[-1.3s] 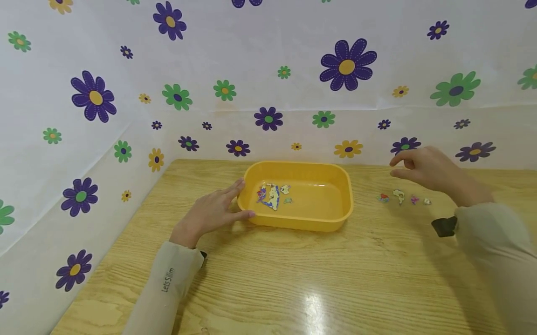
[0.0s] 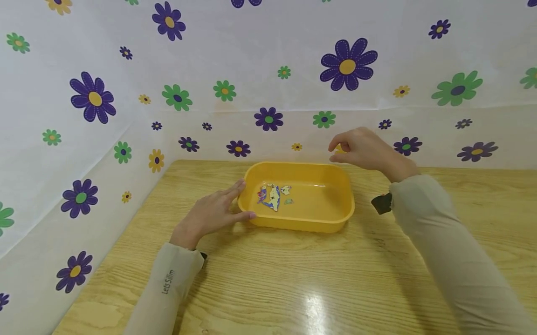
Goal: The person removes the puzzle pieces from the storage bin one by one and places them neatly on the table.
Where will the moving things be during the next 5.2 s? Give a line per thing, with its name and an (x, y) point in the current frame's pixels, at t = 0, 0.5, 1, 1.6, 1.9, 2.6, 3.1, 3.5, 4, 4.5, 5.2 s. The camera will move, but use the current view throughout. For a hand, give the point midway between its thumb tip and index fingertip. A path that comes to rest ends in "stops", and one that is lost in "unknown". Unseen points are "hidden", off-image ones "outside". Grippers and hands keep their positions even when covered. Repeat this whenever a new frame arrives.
small green puzzle piece: (289, 202) (289, 202) (289, 202) (289, 202) (289, 202) (288, 201) (286, 191) (300, 174) (316, 169) (335, 170) (364, 170)
right hand: (330, 156) (309, 158) (293, 164) (287, 187) (289, 194) (292, 200) (289, 189) (302, 174) (316, 170) (334, 171) (363, 171)

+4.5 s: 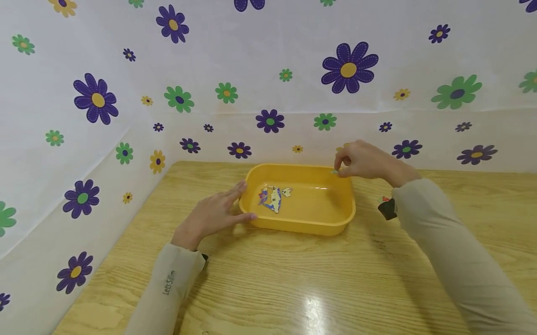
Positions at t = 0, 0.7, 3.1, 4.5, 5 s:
small green puzzle piece: (336, 172) (365, 172) hidden hidden hidden
right hand: (335, 173) (364, 174) unknown

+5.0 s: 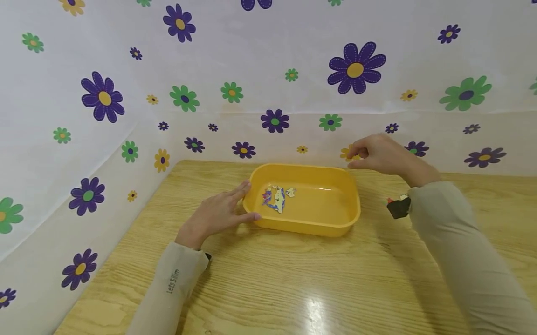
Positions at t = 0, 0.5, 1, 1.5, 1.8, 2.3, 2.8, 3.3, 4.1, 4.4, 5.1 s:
small white animal puzzle piece: (291, 193) (291, 193) (291, 193) (291, 193) (291, 193) (291, 193) (289, 192) (291, 191) (307, 172) (322, 170) (349, 173)
right hand: (346, 164) (325, 164) (309, 168) (299, 175) (298, 184) (293, 191) (293, 193) (296, 192) (310, 172) (323, 171) (349, 174)

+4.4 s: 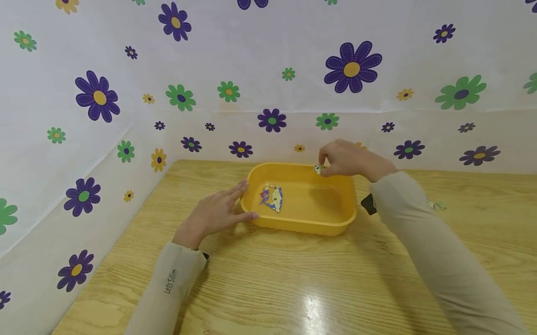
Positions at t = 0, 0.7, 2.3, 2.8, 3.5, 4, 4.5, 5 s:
small white animal puzzle piece: (319, 169) (346, 172) (447, 197) (451, 202) (457, 209) stops
right hand: (320, 170) (346, 173) (446, 199) unknown

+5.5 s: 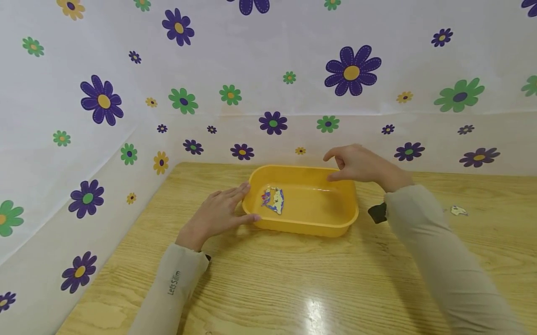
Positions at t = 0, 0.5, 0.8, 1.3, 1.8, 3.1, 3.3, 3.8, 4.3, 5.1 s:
large cream and blue puzzle piece: (278, 202) (278, 202) (278, 202) (278, 202) (278, 202) (275, 200) (276, 200) (277, 199) (286, 186) (313, 175)
right hand: (325, 171) (311, 172) (302, 172) (288, 183) (282, 195) (280, 204) (282, 205) (283, 204) (289, 187) (313, 177)

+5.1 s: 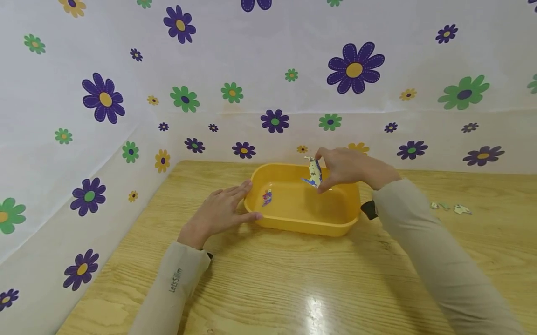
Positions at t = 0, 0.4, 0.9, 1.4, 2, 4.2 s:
large cream and blue puzzle piece: (315, 173) (333, 176) (356, 176) (379, 180) (408, 187) (489, 215)
right hand: (315, 175) (334, 178) (354, 178) (378, 182) (406, 186) unknown

